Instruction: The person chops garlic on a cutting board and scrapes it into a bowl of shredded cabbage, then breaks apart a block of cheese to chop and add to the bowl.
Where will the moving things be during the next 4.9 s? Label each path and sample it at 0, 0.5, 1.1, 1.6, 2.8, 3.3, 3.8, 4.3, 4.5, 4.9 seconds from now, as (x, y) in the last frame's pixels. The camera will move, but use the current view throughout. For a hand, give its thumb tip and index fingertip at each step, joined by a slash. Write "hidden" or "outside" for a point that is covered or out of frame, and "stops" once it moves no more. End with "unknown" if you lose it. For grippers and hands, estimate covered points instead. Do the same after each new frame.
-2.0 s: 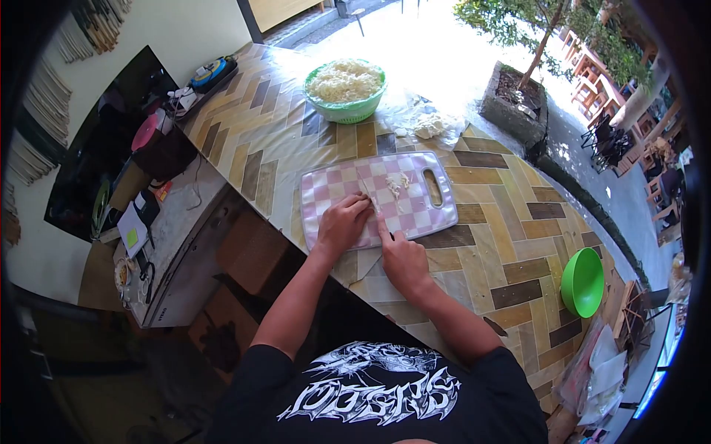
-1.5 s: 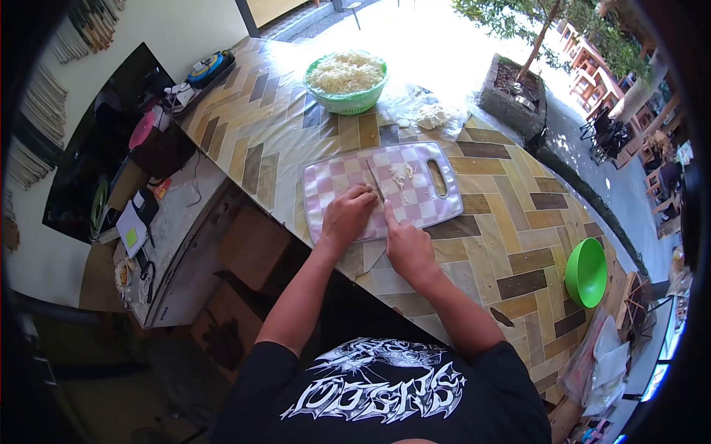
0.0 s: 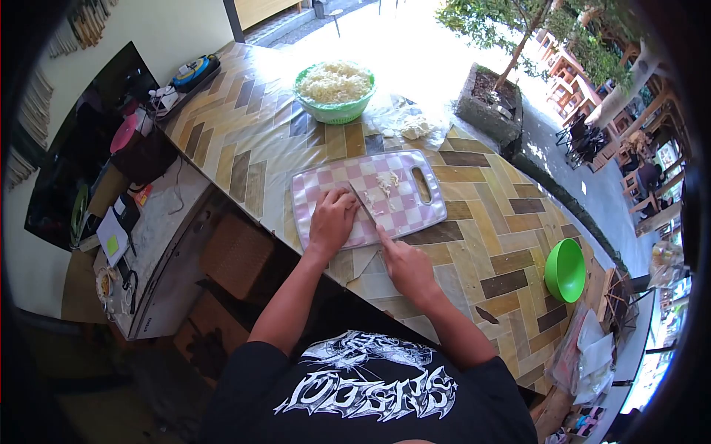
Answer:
kitchen knife: (368, 211) (389, 186) (361, 213) (359, 207) (359, 192) (358, 195) (358, 192) (378, 207) (389, 193) (363, 194)
left hand: (356, 204)/(353, 199) (359, 205)/(358, 199) (353, 209)/(355, 201) (352, 209)/(355, 202) (350, 206)/(354, 200) (350, 207)/(353, 201) (351, 207)/(353, 200) (342, 199)/(344, 196) (352, 197)/(354, 192) (353, 194)/(354, 190)
right hand: (389, 255)/(378, 225) (400, 222)/(398, 194) (369, 261)/(367, 225) (369, 251)/(369, 219) (367, 237)/(372, 204) (366, 240)/(370, 209) (362, 243)/(369, 211) (390, 252)/(388, 224) (396, 231)/(399, 203) (368, 238)/(372, 209)

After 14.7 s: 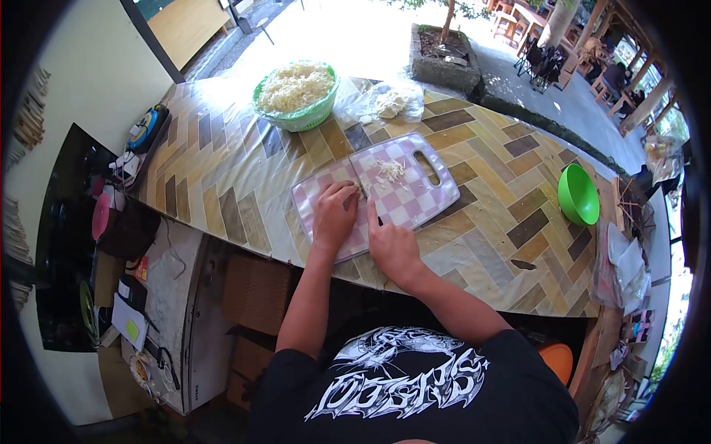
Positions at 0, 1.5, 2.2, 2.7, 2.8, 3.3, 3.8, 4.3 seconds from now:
kitchen knife: (363, 191) (362, 214) (388, 202) (378, 205) (377, 205) (380, 209) (377, 215) (377, 207)
small pale piece of cheese: hidden (341, 186) (371, 198) hidden hidden hidden hidden hidden
left hand: (356, 195)/(356, 189) (336, 187)/(336, 183) (367, 201)/(371, 195) (368, 210)/(372, 202) stops
right hand: (380, 237)/(375, 202) (383, 253)/(377, 222) (391, 246)/(399, 215) (379, 251)/(388, 221) (381, 248)/(389, 218) (382, 260)/(389, 226) (379, 266)/(385, 229) (378, 252)/(383, 218)

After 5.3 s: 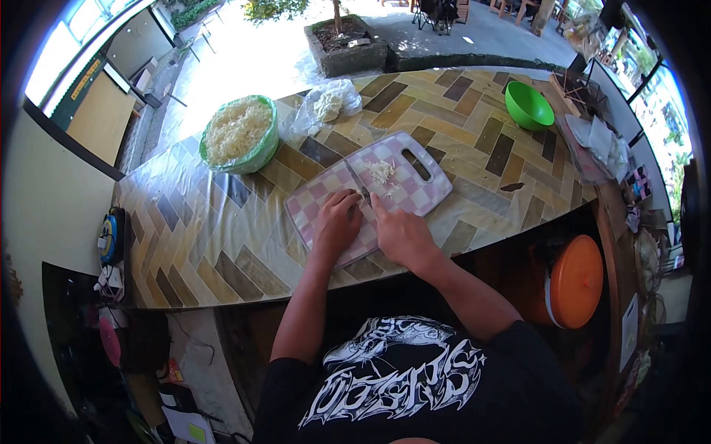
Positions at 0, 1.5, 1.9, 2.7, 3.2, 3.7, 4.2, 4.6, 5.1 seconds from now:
kitchen knife: (363, 190) (359, 193) (360, 195) (383, 184) (367, 188) (363, 182) (366, 188) (367, 195) (383, 183)
small pale piece of cheese: (361, 200) (356, 199) (358, 199) (353, 193) (359, 185) (357, 183) (360, 184) (358, 184) hidden
left hand: (357, 205)/(359, 197) (354, 202)/(353, 196) (356, 204)/(354, 196) (351, 197)/(353, 188) (354, 192)/(356, 183) (354, 192)/(357, 182) (353, 192)/(358, 183) (352, 191)/(356, 182) (370, 180)/(372, 174)
right hand: (384, 225)/(376, 193) (380, 234)/(374, 201) (381, 235)/(375, 200) (402, 216)/(395, 188) (384, 224)/(377, 196) (384, 219)/(379, 186) (381, 226)/(379, 194) (382, 237)/(380, 204) (400, 225)/(396, 192)

